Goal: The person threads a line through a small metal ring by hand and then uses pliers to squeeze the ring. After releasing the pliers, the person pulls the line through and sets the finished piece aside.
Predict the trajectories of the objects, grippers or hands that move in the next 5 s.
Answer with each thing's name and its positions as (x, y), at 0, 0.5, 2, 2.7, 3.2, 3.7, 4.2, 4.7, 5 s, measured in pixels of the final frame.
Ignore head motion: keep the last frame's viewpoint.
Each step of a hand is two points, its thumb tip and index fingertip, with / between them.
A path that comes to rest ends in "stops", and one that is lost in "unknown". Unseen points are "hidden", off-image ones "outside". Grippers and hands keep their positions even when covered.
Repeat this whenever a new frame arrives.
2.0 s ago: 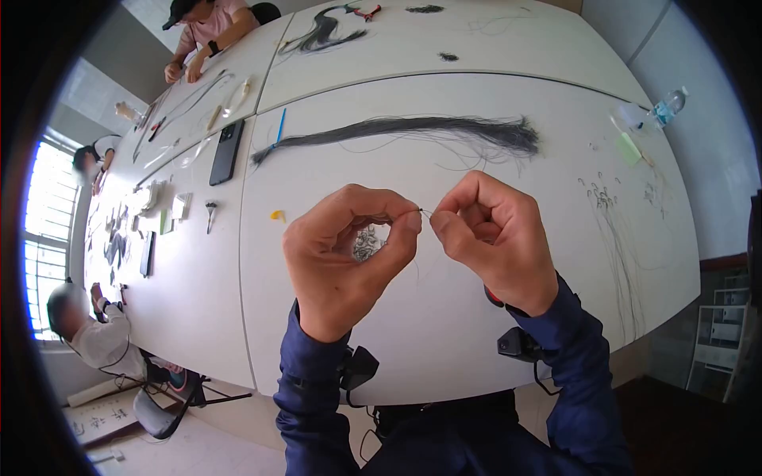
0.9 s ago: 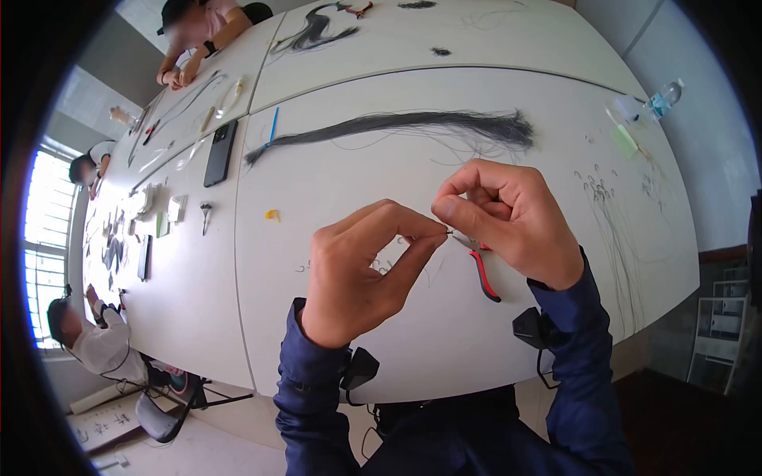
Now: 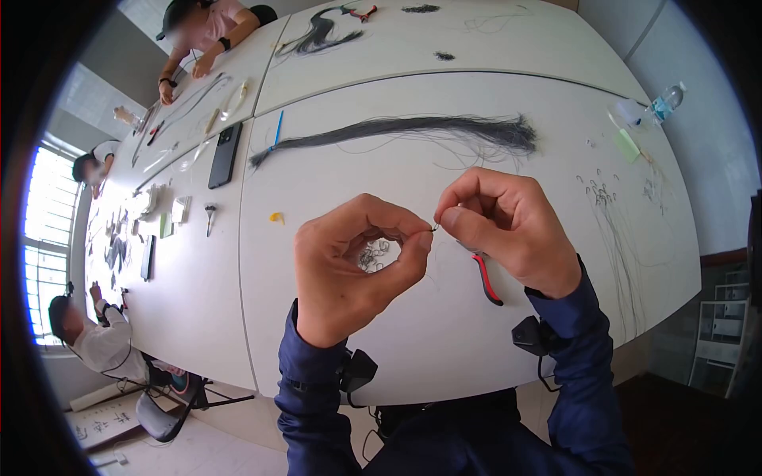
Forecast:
small metal hook ring: (432, 230) (414, 220) (411, 211) (436, 225) (451, 234) (436, 227) (432, 222) (437, 226) (437, 226)
thin dark line strand: (437, 226) (420, 222) (430, 261) (438, 266) (451, 269) (442, 280) (447, 268) (449, 276) (448, 276)
left hand: (419, 237)/(414, 231) (408, 236)/(397, 226) (401, 221)/(393, 213) (416, 228)/(421, 224) (428, 241)/(431, 236) (423, 236)/(418, 229) (413, 232)/(411, 220) (422, 233)/(417, 225) (426, 238)/(418, 228)
right hand: (443, 216)/(438, 215) (428, 230)/(429, 228) (458, 227)/(451, 221) (449, 241)/(455, 229) (465, 214)/(460, 213) (459, 229)/(456, 229) (458, 233)/(462, 216) (458, 235)/(462, 227) (457, 236)/(457, 226)

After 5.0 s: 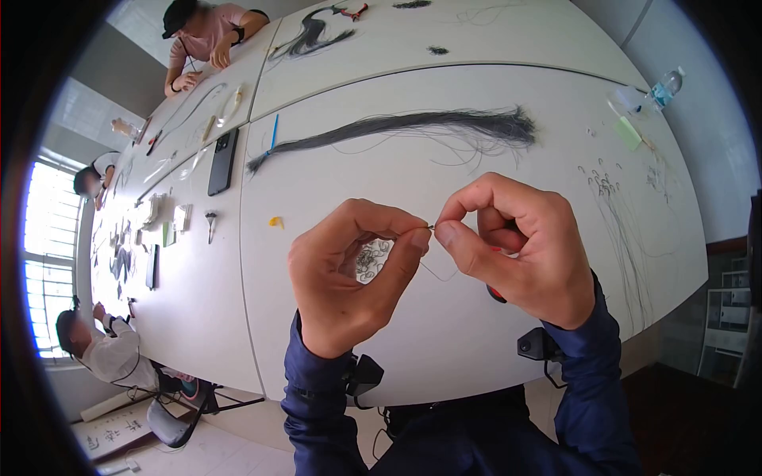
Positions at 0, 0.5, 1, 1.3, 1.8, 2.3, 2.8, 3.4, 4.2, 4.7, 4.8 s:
small metal hook ring: (430, 226) (409, 212) (432, 238) (435, 255) (412, 235) (425, 224) (453, 264) (421, 229) (449, 245) (423, 215) (433, 230)
thin dark line strand: (443, 278) (433, 270) (448, 284) (445, 303) (427, 291) (431, 272) (463, 305) (437, 278) (455, 289) (427, 270) (442, 278)
left hand: (419, 239)/(410, 230) (402, 223)/(389, 215) (414, 250)/(410, 240) (420, 268)/(411, 254) (403, 250)/(385, 238) (412, 235)/(411, 224) (432, 273)/(431, 261) (410, 246)/(400, 232) (422, 251)/(425, 243) (404, 225)/(402, 221) (415, 236)/(414, 230)
right hand: (450, 236)/(451, 226) (448, 241)/(454, 226) (455, 229)/(458, 226) (449, 239)/(448, 241) (426, 254)/(424, 246) (443, 257)/(445, 249) (453, 234)/(452, 233) (436, 247)/(442, 242) (452, 219)/(457, 217) (443, 253)/(445, 242) (449, 244)/(455, 235)

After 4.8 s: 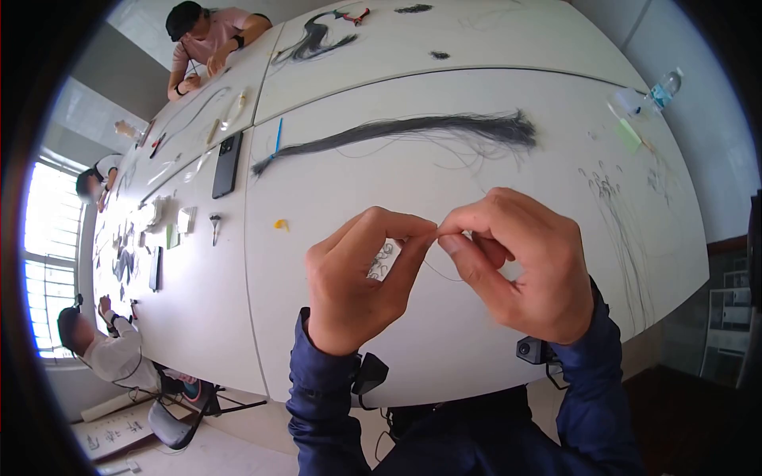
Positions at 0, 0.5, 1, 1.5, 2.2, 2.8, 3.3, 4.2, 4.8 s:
small metal hook ring: (437, 231) (424, 218) (446, 234) (437, 225) (424, 212) (412, 203) (434, 223) (442, 238) (436, 231)
thin dark line strand: (445, 277) (430, 266) (455, 284) (455, 281) (442, 251) (430, 240) (443, 250) (452, 265) (447, 270)
left hand: (419, 237)/(418, 231) (408, 230)/(404, 223) (424, 241)/(424, 239) (422, 241)/(422, 236) (410, 223)/(406, 218) (400, 220)/(393, 214) (414, 234)/(414, 227) (421, 244)/(424, 241) (419, 240)/(414, 236)
right hand: (453, 244)/(458, 235) (444, 248)/(451, 237) (450, 220)/(456, 218) (450, 231)/(457, 223) (439, 224)/(432, 216) (433, 227)/(434, 221) (449, 219)/(459, 212) (453, 230)/(462, 226) (439, 227)/(441, 228)

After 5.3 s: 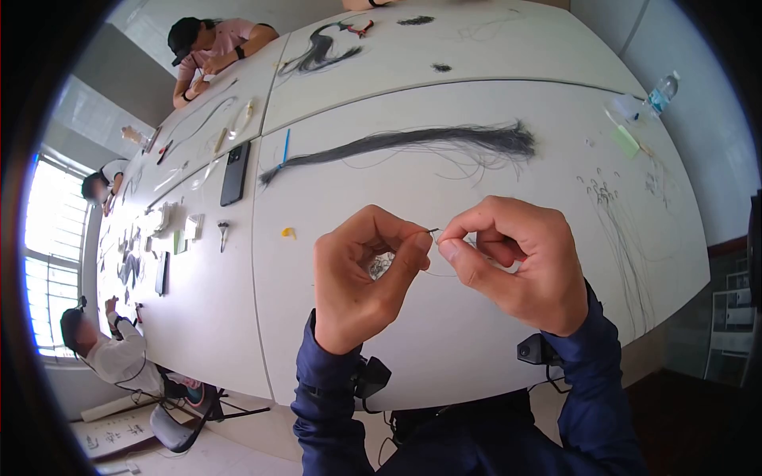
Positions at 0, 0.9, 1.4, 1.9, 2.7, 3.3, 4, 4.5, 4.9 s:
small metal hook ring: (432, 231) (437, 233) (431, 221) (427, 219) hidden hidden (313, 262) (358, 262) (356, 262)
thin dark line strand: (443, 275) (452, 270) (448, 262) (445, 267) (399, 207) (309, 239) (334, 273) (375, 252) (369, 253)
red and black pliers: (494, 287) (494, 287) (494, 287) (494, 287) (494, 287) (490, 267) (495, 263) (411, 333) (406, 316)
left hand: (424, 240)/(416, 241) (425, 246)/(420, 245) (418, 230)/(415, 214) (415, 228)/(409, 220) (325, 194)/(340, 201) (271, 225)/(286, 236) (307, 277)/(306, 276) (348, 276)/(336, 277) (347, 272)/(332, 280)
right hand: (453, 252)/(456, 244) (450, 227)/(443, 218) (446, 227)/(444, 222) (441, 228)/(439, 228) (456, 226)/(469, 243) (499, 300)/(519, 255) (486, 282)/(503, 262) (427, 340)/(412, 297) (420, 321)/(412, 305)

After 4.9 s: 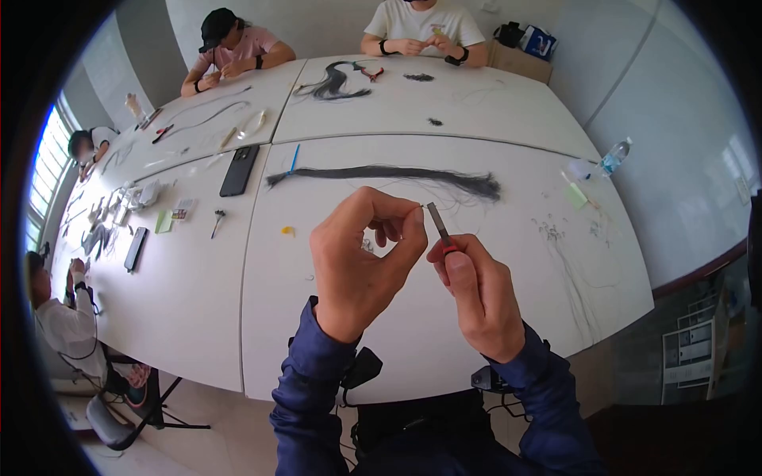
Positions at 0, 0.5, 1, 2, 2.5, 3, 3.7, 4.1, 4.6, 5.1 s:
small metal hook ring: (421, 207) (391, 192) (379, 187) (441, 214) (451, 223) (452, 227) (444, 213) (450, 219) (457, 226) (463, 233)
thin dark line strand: (425, 207) (460, 185) (510, 202) (447, 237) (459, 227) (456, 233) (470, 223) (455, 229) hidden hidden
red and black pliers: (448, 243) (531, 221) (623, 244) (497, 211) (496, 204) (493, 213) (515, 219) (502, 230) (491, 215) (498, 219)
left hand: (412, 215)/(404, 217) (382, 201)/(376, 205) (375, 196)/(364, 203) (428, 222)/(426, 210) (441, 229)/(441, 216) (445, 236)/(441, 227) (438, 218)/(435, 207) (426, 212)/(432, 209) (453, 241)/(460, 229) (448, 238)/(448, 228)
right hand: (450, 254)/(435, 256) (539, 222)/(513, 236) (632, 237)/(618, 241) (474, 236)/(465, 223) (468, 229)/(465, 233) (464, 235)/(464, 241) (482, 237)/(483, 226) (471, 251)/(468, 235) (479, 230)/(455, 242) (471, 238)/(466, 238)

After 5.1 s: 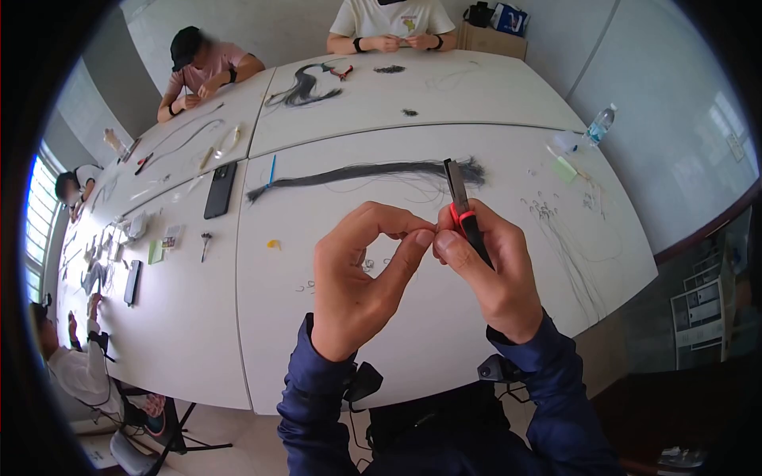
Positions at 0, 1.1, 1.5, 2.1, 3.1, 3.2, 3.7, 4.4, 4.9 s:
small metal hook ring: (435, 232) (417, 217) (415, 222) hidden (441, 230) (438, 234) (432, 227) (424, 218) (420, 217)
thin dark line strand: hidden (418, 234) (419, 235) hidden (442, 232) (441, 232) (434, 229) (425, 225) (424, 214)
red and black pliers: (464, 215) (451, 251) (452, 254) (457, 229) (474, 219) (470, 222) (467, 222) (457, 249) (452, 248)
left hand: (419, 239)/(418, 229) (405, 224)/(402, 217) (398, 224)/(396, 219) (422, 241)/(427, 230) (430, 238)/(431, 233) (430, 238)/(432, 232) (427, 233)/(431, 228) (413, 230)/(411, 224) (404, 227)/(404, 222)
right hand: (442, 237)/(439, 237) (443, 270)/(450, 268) (443, 272)/(450, 276) (466, 225)/(444, 252) (447, 235)/(448, 237) (444, 239)/(446, 241) (443, 237)/(439, 240) (452, 264)/(451, 270) (448, 261)/(451, 278)

